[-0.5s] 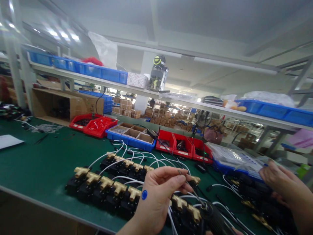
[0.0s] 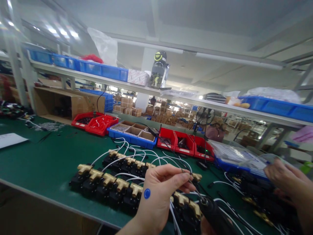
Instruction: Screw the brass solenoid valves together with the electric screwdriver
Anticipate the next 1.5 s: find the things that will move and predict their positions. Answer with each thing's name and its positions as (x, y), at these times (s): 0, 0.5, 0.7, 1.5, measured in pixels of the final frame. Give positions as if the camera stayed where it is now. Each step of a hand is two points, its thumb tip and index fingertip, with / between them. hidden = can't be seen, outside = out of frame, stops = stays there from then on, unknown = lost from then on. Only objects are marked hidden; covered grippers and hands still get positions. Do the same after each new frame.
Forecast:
black electric screwdriver: (214, 217) (212, 217) (214, 218) (217, 224)
left hand: (192, 173)/(188, 176) (189, 168)/(182, 175) (187, 165)/(180, 172) (230, 189)/(225, 193)

